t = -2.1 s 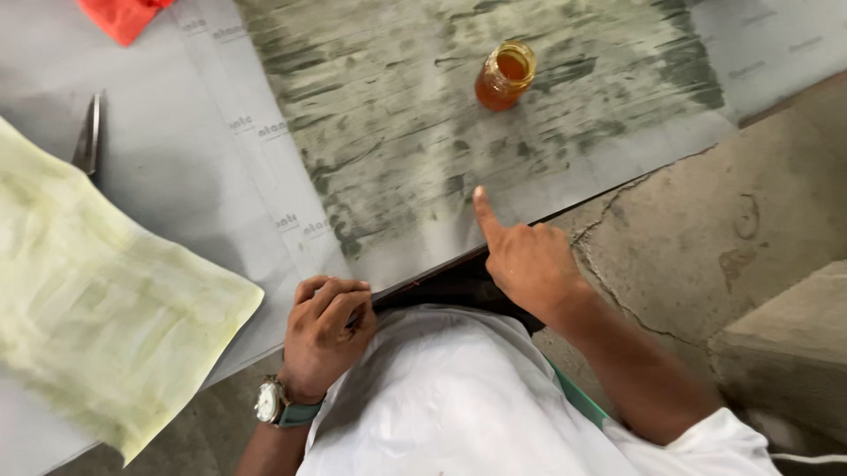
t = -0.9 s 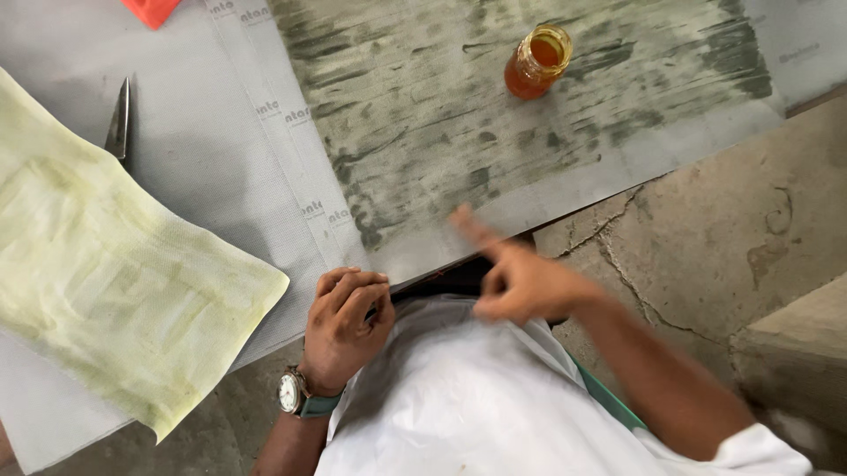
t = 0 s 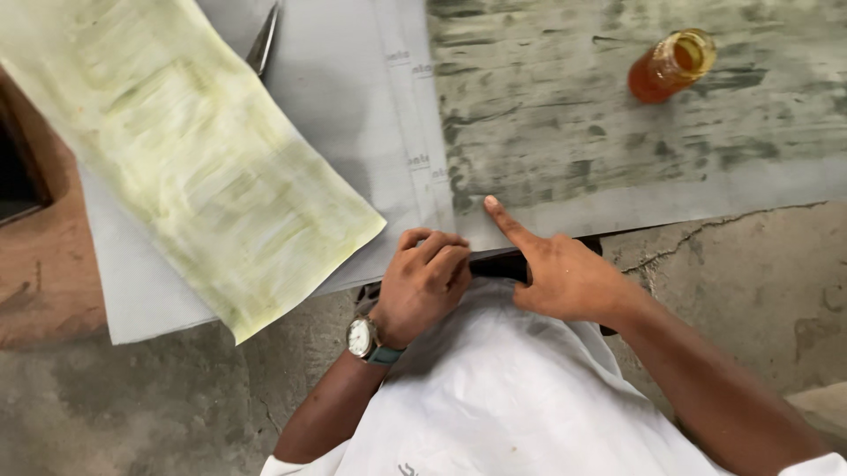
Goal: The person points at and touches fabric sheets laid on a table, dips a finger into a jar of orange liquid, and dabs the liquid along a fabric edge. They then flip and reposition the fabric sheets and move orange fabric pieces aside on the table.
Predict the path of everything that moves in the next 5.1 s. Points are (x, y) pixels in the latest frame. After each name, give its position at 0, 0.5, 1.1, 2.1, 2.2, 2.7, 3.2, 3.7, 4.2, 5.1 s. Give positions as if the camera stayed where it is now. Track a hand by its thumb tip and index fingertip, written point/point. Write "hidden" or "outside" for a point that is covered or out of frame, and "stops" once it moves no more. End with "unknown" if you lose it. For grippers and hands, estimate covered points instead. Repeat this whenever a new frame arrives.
large dark green streaked fabric sheet: (629, 82) (629, 82) (629, 82) (669, 51) (672, 53) (636, 54) (660, 62) stops
left hand: (465, 265)/(467, 258) (466, 263)/(466, 254) (409, 269)/(412, 260) (466, 256)/(470, 251) (471, 250)/(476, 246) (431, 266)/(437, 259) (447, 268)/(452, 261) (469, 267)/(476, 256) (458, 268)/(461, 261) (409, 280)/(411, 272)
right hand: (531, 295)/(504, 201) (531, 273)/(502, 198) outside outside outside outside outside (709, 79)/(666, 63) (814, 151)/(823, 112) (809, 248)/(803, 169)

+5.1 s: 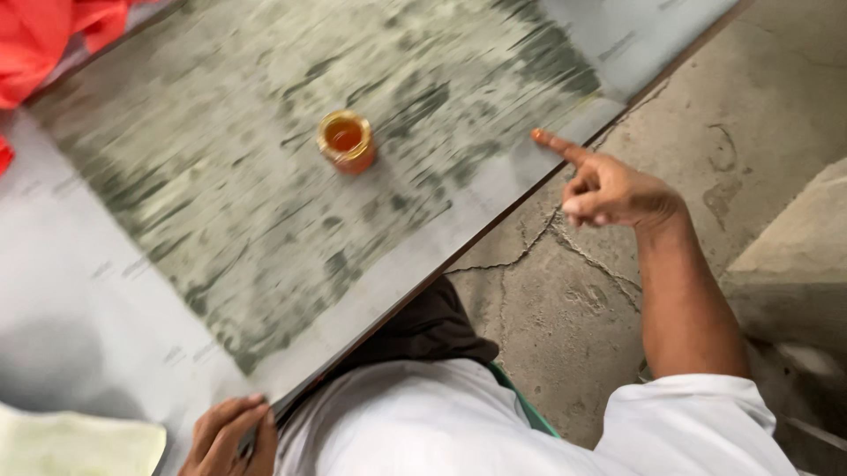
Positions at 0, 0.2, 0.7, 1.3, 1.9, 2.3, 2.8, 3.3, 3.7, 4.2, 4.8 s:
left hand: (266, 413)/(260, 409) (271, 403)/(266, 402) (290, 394)/(280, 391) (298, 387)/(285, 383) (278, 403)/(271, 401) (263, 404)/(255, 407) (264, 411)/(254, 412) (272, 405)/(264, 405) (281, 398)/(271, 398) (284, 395)/(275, 396) (286, 395)/(276, 390)
right hand: (571, 210)/(541, 136) (498, 282)/(455, 195) (379, 387)/(310, 307) (365, 389)/(292, 326) (538, 232)/(511, 148) (618, 170)/(617, 88) (623, 159)/(609, 85) (513, 257)/(479, 183) (486, 268)/(442, 194) (504, 256)/(454, 198) (412, 128)/(366, 122)

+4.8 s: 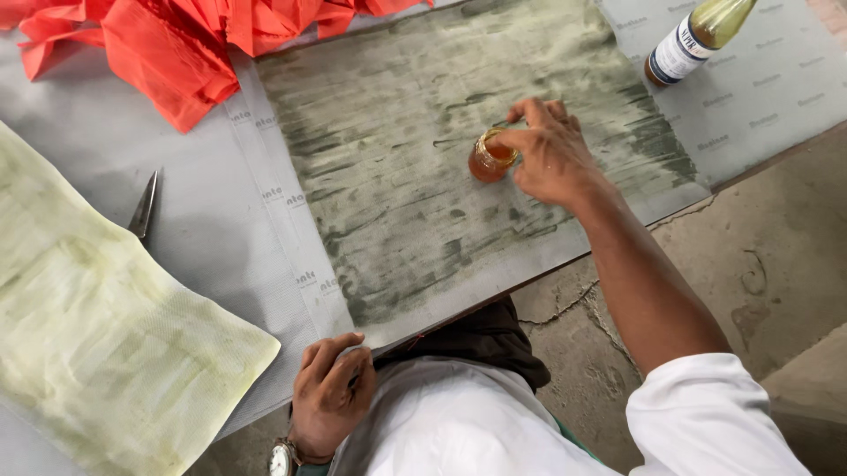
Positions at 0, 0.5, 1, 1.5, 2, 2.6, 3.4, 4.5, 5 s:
left hand: (366, 361)/(364, 351) (361, 361)/(358, 353) (314, 375)/(308, 372) (335, 378)/(329, 372) (351, 359)/(351, 356) (364, 353)/(360, 347) (371, 352)/(366, 345) (355, 359)/(350, 354) (351, 351)/(350, 347)
right hand: (529, 167)/(493, 153) (607, 221)/(593, 172) (708, 246)/(692, 191) (620, 289)/(611, 212) (552, 327)/(529, 240) (482, 360)/(440, 273) (459, 358)/(399, 294) (641, 234)/(643, 201) unknown

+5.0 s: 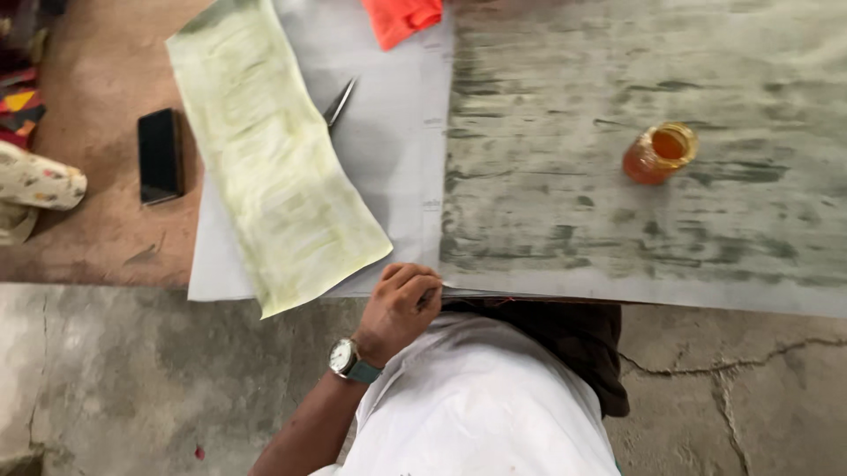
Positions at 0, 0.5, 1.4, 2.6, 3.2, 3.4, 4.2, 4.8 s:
large dark green streaked fabric sheet: (642, 139) (661, 139) (632, 148) (643, 150) stops
left hand: (435, 290)/(436, 285) (449, 295)/(449, 290) (431, 296)/(429, 291) (437, 302)/(428, 278) (404, 298)/(391, 275) (412, 304)/(397, 276) (450, 298)/(449, 291) (446, 293)/(445, 266)

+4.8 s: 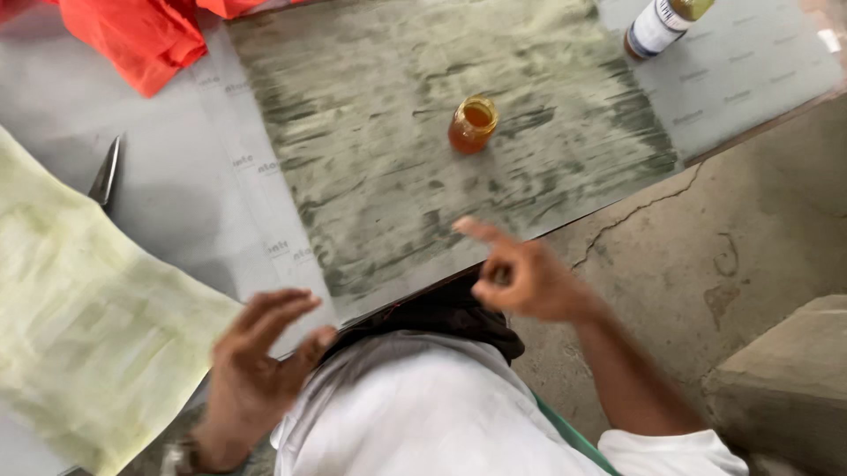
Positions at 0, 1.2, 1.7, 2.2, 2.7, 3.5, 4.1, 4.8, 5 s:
large dark green streaked fabric sheet: (447, 122) (457, 108) (444, 127) stops
left hand: (334, 322)/(321, 296) (362, 47)/outside (354, 316)/(345, 294) (335, 335)/(336, 326) (338, 344)/(343, 321) (330, 336)/(317, 320) (321, 329)/(310, 313) (329, 327)/(319, 319) (330, 324)/(316, 310)
right hand: (484, 288)/(463, 223) (536, 164)/(511, 128) (516, 128)/(475, 114) (529, 155)/(499, 129) (537, 288)/(528, 212) (406, 348)/(354, 275) (405, 350)/(351, 296) (434, 317)/(399, 277) (463, 311)/(432, 272)

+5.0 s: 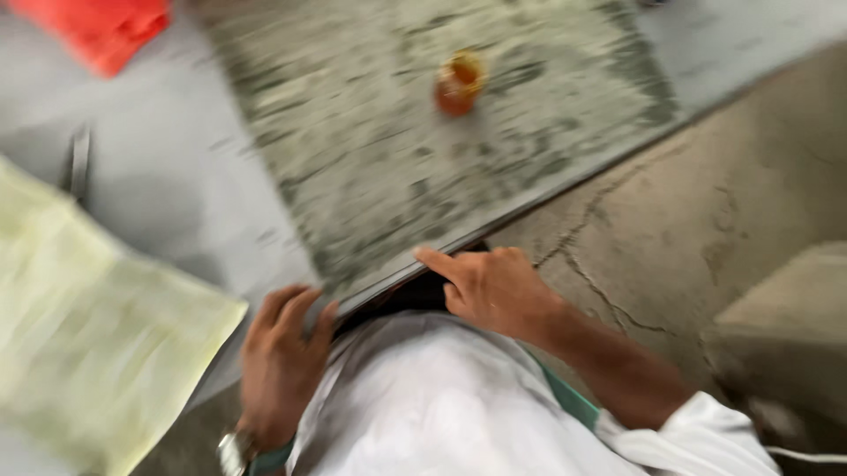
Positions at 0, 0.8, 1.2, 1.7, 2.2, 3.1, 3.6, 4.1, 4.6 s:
left hand: (330, 306)/(314, 293) (291, 326)/(270, 316) (285, 323)/(265, 314) (287, 323)/(268, 315) (290, 318)/(273, 309) (307, 312)/(277, 291) (267, 324)/(246, 311) (231, 325)/(214, 315) (289, 316)/(254, 301)
right hand: (465, 284)/(431, 247) (693, 166)/(684, 148) (707, 152)/(691, 121) (707, 153)/(678, 117) (694, 185)/(702, 125) (516, 88)/(472, 68) (700, 184)/(708, 105) (618, 232)/(621, 162) (583, 248)/(590, 166)

